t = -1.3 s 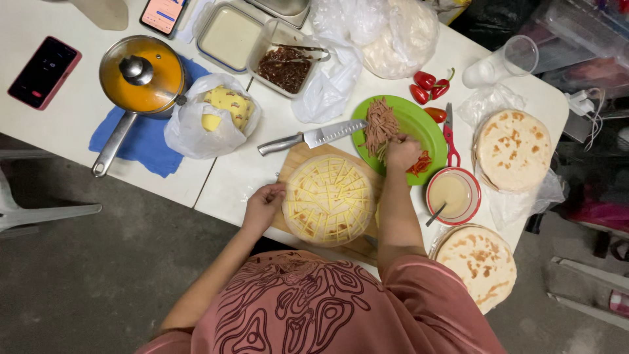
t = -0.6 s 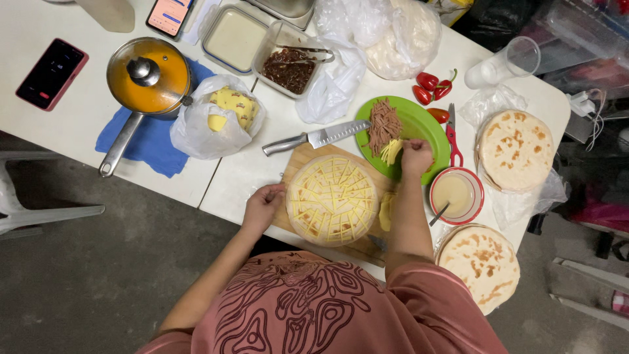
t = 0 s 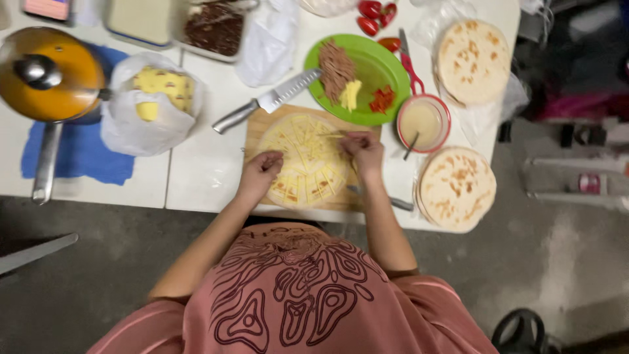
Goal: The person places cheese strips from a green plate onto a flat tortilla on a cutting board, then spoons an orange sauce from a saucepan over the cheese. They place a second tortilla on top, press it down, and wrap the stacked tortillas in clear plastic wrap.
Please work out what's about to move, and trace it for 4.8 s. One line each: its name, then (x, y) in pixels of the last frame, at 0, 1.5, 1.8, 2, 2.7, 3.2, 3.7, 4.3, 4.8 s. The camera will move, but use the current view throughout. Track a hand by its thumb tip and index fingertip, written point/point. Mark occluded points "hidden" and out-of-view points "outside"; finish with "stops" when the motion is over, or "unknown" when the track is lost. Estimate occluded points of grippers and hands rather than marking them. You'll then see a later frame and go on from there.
thin cheese strip: (332, 136) (312, 160) hidden hidden hidden hidden hidden hidden hidden
thin cheese strip: hidden hidden hidden (359, 103) (303, 163) (310, 159) (304, 168) (306, 162) hidden
left hand: (280, 163)/(281, 157) (285, 169)/(284, 160) (282, 164)/(285, 157) (295, 166)/(301, 159) (289, 163)/(290, 161) (299, 159)/(302, 159) (294, 163)/(293, 164) (267, 142)/(272, 136) (269, 164)/(269, 157)
right hand: (345, 140)/(350, 135) (322, 163)/(325, 160) (370, 114)/(374, 112) (361, 103)/(364, 100) (301, 175)/(309, 174) (302, 169)/(312, 161) (293, 177)/(304, 180) (356, 147)/(358, 149) (347, 94)/(354, 97)

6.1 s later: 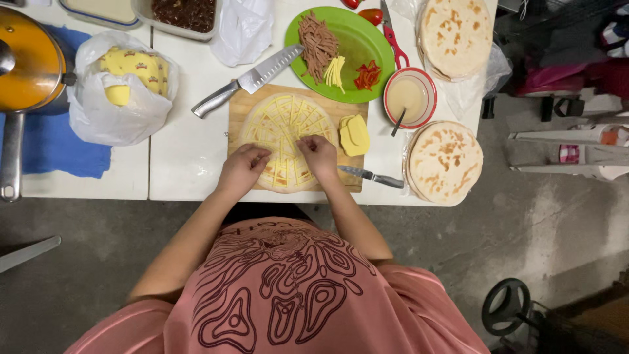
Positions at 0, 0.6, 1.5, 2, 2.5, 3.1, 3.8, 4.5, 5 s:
thin cheese strip: hidden hidden (338, 79) (349, 78) (318, 139) (310, 147) hidden hidden hidden
thin cheese strip: hidden hidden hidden hidden hidden hidden hidden (348, 85) (299, 151)
left hand: (268, 159)/(268, 154) (270, 161)/(270, 156) (246, 168)/(244, 162) (259, 163)/(257, 156) (266, 161)/(265, 155) (268, 162)/(269, 155) (265, 159)/(264, 153) (255, 165)/(254, 158) (273, 160)/(273, 154)
right hand: (299, 142)/(305, 142) (310, 150)/(317, 147) (334, 77)/(342, 77) (351, 73)/(351, 76) (325, 138)/(324, 139) (315, 148)/(321, 148) (359, 102)/(363, 103) (361, 80)/(364, 84) (311, 159)/(310, 152)

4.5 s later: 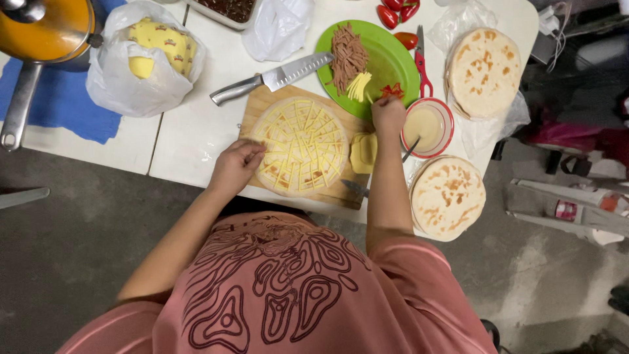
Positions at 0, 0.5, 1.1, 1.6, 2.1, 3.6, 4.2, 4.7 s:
thin cheese strip: (370, 97) (308, 152) (310, 159) (309, 160) hidden hidden hidden hidden
thin cheese strip: hidden hidden hidden hidden hidden (351, 116) (311, 169) (311, 170)
left hand: (262, 157)/(262, 150) (280, 155)/(282, 149) (287, 158)/(289, 153) (287, 156)/(289, 152) (263, 154)/(265, 145) (249, 160)/(250, 153) (272, 158)/(274, 152) (272, 153)/(273, 146)
right hand: (383, 94)/(385, 98) (318, 161)/(318, 155) (315, 165)/(319, 161) (350, 154)/(350, 153) (380, 93)/(384, 99) (356, 113)/(354, 119) (315, 168)/(319, 168) (380, 142)/(379, 152)

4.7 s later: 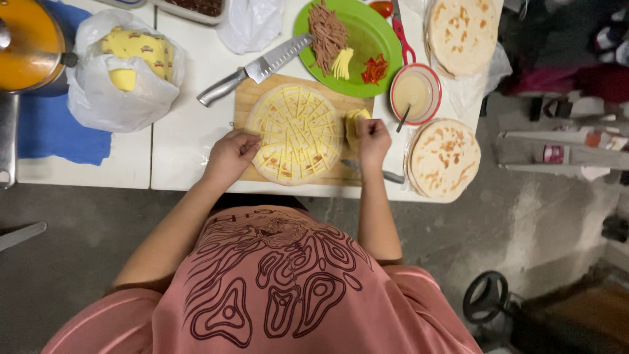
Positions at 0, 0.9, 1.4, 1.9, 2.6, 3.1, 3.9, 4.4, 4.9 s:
thin cheese strip: hidden hidden (335, 67) (341, 58) (272, 132) (268, 128) (269, 132) hidden hidden
left hand: (258, 147)/(257, 140) (233, 147)/(231, 140) (232, 144)/(231, 138) (230, 145)/(228, 137) (260, 126)/(265, 123) (259, 130)/(260, 122) (248, 131)/(249, 126) (233, 137)/(231, 133) (208, 153)/(206, 149)
right hand: (363, 118)/(364, 127) (328, 69)/(338, 66) (335, 65)/(342, 64) (346, 58)/(351, 59) (284, 139)/(284, 133) (275, 133)/(275, 130) (331, 120)/(333, 116) (344, 80)/(348, 80) (332, 65)/(339, 65)

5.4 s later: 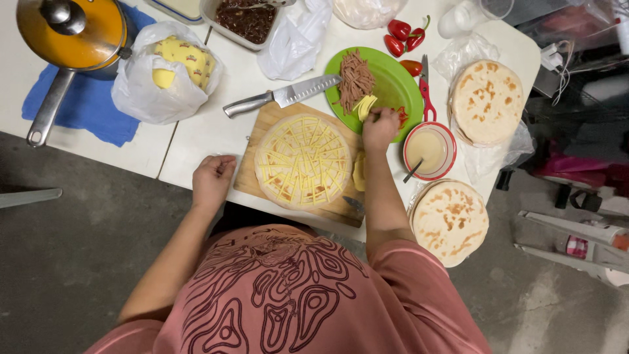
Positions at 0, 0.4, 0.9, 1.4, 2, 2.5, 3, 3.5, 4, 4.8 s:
glass pot lid: (69, 23) (69, 23) (69, 23) (69, 23) (69, 23) (69, 23) (69, 23) (118, 13) outside (20, 44)
metal sauce spoon: (125, 52) (125, 52) (125, 52) (125, 52) (125, 52) (125, 52) (125, 52) (125, 52) (125, 52) (104, 19)
cheese-topped tortilla: (303, 161) (303, 161) (303, 161) (321, 161) (327, 158) (320, 156) stops
thin cheese strip: (369, 112) (372, 110) (363, 142) hidden hidden hidden hidden hidden hidden hidden
left hand: (233, 163)/(233, 159) (232, 164)/(230, 160) (238, 154)/(237, 157) (268, 161)/(271, 156) (295, 167)/(302, 153) (273, 153)/(259, 151) (152, 42)/(131, 7) (165, 17)/(143, 3) (57, 78)/(78, 77) (98, 128)/(127, 126)
right hand: (368, 111)/(374, 107) (371, 113)/(376, 110) (368, 139)/(368, 146) (332, 199)/(337, 195) (333, 184)/(331, 174) (268, 154)/(255, 162) (286, 163)/(290, 148) (275, 180)/(278, 169) (237, 109)/(246, 97) (208, 40)/(208, 40)

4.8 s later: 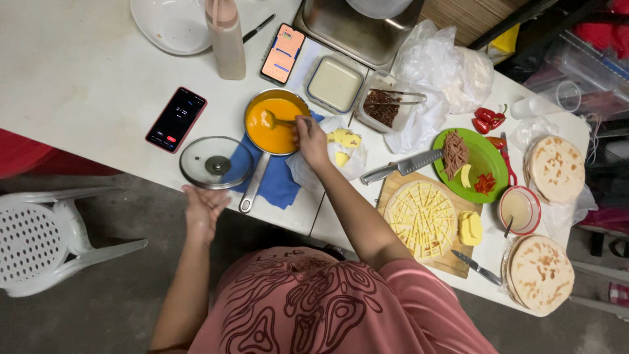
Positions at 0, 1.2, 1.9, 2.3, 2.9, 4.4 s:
steel saucepan of orange sauce: (277, 122) (329, 144) (403, 181) (377, 163) (376, 163) (389, 167)
metal sauce spoon: (284, 121) (358, 160) (452, 217) (444, 207) (446, 199) (467, 226)
left hand: (191, 188)/(210, 185) (294, 202)/(284, 209) (340, 219)/(327, 223) (320, 208)/(307, 215) (320, 208)/(308, 214) (326, 209)/(314, 211)
right hand: (299, 118)/(295, 117) (369, 173)/(362, 166) (453, 244)/(446, 234) (443, 223)/(439, 217) (445, 213)/(441, 206) (462, 244)/(459, 238)

